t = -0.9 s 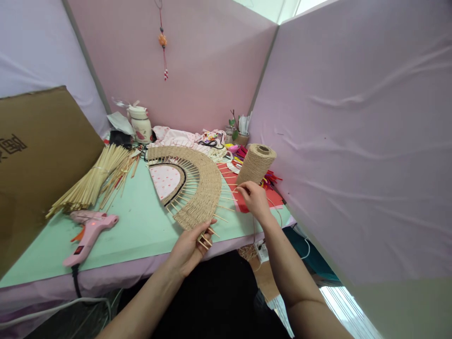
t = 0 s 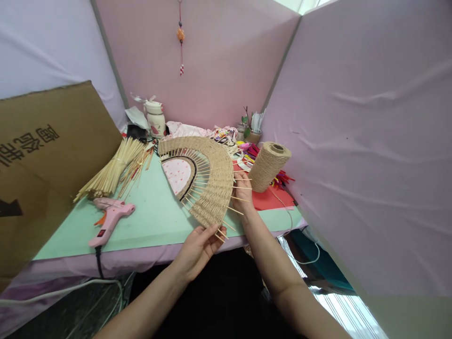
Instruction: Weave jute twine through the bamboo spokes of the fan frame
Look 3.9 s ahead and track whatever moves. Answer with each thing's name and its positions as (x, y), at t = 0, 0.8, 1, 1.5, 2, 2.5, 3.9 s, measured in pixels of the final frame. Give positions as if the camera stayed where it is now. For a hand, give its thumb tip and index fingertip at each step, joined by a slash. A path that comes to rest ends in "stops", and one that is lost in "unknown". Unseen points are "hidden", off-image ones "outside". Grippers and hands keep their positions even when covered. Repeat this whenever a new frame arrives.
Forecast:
woven fan with bamboo spokes: (202, 174) (192, 168) (192, 178) (179, 187) (177, 189) (176, 189) (169, 190)
jute twine strand: (235, 176) (222, 169) (222, 171) (199, 172) (192, 169) (191, 128) (180, 119)
left hand: (219, 225)/(219, 224) (213, 163)/(196, 145) (219, 161)/(205, 138) (193, 172)/(186, 148) (191, 179)/(184, 147) (188, 183)/(186, 150) (191, 172)/(186, 167)
right hand: (235, 172)/(235, 177) (224, 168)/(225, 173) (222, 171)/(225, 177) (199, 178)/(199, 183) (191, 172)/(197, 176) (194, 129)/(199, 122) (182, 117)/(190, 124)

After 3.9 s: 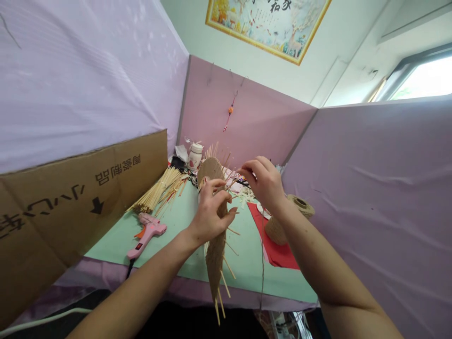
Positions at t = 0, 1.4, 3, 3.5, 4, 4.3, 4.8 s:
jute twine strand: (237, 170) (232, 151) (227, 143) (228, 162) (227, 162) (226, 163) (225, 149)
left hand: (233, 209)/(231, 204) (238, 214)/(233, 205) (229, 170)/(227, 170) (221, 171)/(226, 160) (215, 171)/(218, 154) (214, 174)/(224, 164) (215, 178)/(224, 165)
right hand: (240, 170)/(242, 174) (233, 149)/(233, 152) (227, 140)/(229, 143) (216, 162)/(221, 165) unknown

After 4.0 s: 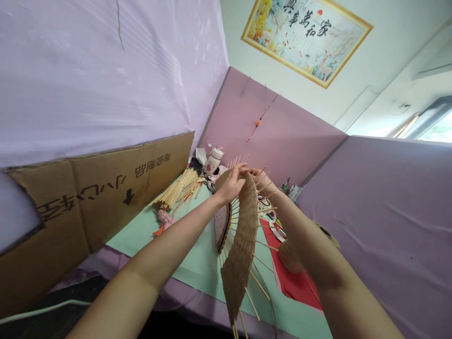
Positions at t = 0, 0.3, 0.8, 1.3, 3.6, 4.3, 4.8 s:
woven fan with bamboo spokes: (238, 231) (238, 232) (239, 229) (239, 229) (243, 225) (206, 159) (262, 111)
jute twine strand: (253, 174) (252, 174) (253, 161) (254, 157) hidden (263, 166) (312, 170)
left hand: (242, 181)/(247, 164) (239, 184)/(252, 176) (240, 187)/(251, 177) (240, 188)/(251, 177) (225, 264)/(237, 233) (220, 194)/(215, 189) (250, 159)/(241, 152)

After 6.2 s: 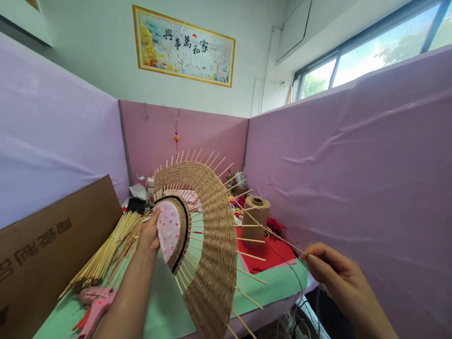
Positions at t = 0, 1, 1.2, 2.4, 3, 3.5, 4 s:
woven fan with bamboo spokes: (198, 226) (203, 241) (204, 241) (205, 244) (202, 239) stops
jute twine strand: (299, 253) (249, 246) (249, 246) (255, 248) (255, 251) stops
left hand: (162, 213)/(170, 207) (169, 222)/(177, 220) (169, 222)/(173, 220) (173, 225)/(177, 222) (166, 223)/(171, 222) stops
right hand: (304, 254)/(302, 262) (279, 270)/(272, 257) (260, 259)/(248, 240) (263, 249)/(259, 249) (266, 257)/(258, 254) (268, 257)/(260, 253) (265, 258)/(259, 257)

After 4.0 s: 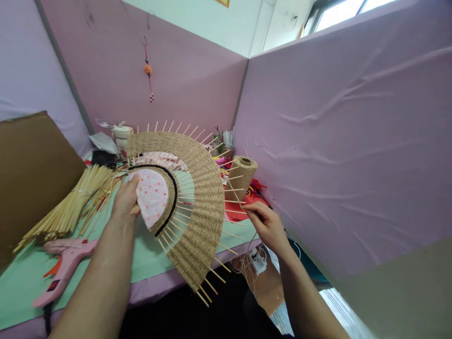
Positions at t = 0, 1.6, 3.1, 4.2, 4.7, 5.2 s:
woven fan with bamboo spokes: (184, 193) (182, 179) (172, 168) (163, 165) (171, 162) (187, 168)
jute twine strand: (243, 207) (240, 208) (239, 219) (240, 221) (246, 215) (251, 217)
left hand: (140, 178)/(144, 178) (140, 171)/(143, 173) (128, 171)/(134, 171) (120, 172)/(128, 173) (131, 171)/(137, 171) (145, 175)/(152, 174)
right hand: (248, 211)/(242, 210) (245, 211)/(238, 209) (243, 222)/(238, 221) (248, 226)/(239, 224) (244, 219)/(242, 219) (240, 219)/(241, 229)

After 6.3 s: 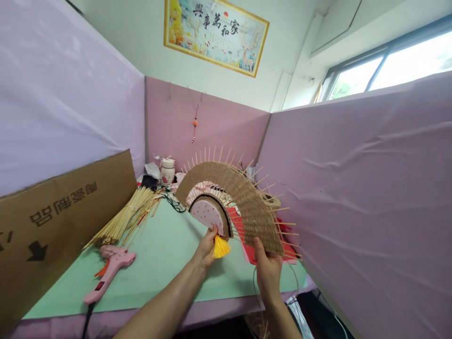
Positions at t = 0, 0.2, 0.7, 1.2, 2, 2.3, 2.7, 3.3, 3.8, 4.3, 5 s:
woven fan with bamboo spokes: (227, 200) (231, 204) (229, 205) (228, 207) (232, 205) (230, 202) (225, 201) (229, 196) (229, 194) (226, 204) (219, 222)
jute twine strand: (280, 252) (285, 254) (285, 258) (287, 261) (292, 262) (293, 261) (291, 260) (291, 248) (289, 246) (270, 251) (263, 242)
left hand: (219, 222)/(219, 217) (222, 230)/(223, 234) (206, 176)/(223, 164) (216, 181)/(228, 169) (237, 201)/(257, 191) (240, 205)/(262, 194) (253, 218)/(269, 211) (239, 235)/(235, 223) (255, 223)/(267, 221) (251, 231)/(253, 220) (244, 268)/(250, 263)
right hand: (257, 239)/(254, 234) (259, 238)/(258, 231) (258, 243)/(259, 235) (258, 245)/(255, 238) (261, 241)/(257, 233) (260, 241)/(256, 232) (257, 240)/(253, 229) (259, 231)/(254, 224) (260, 232)/(255, 226) (273, 268)/(266, 250) (269, 244)/(262, 242)

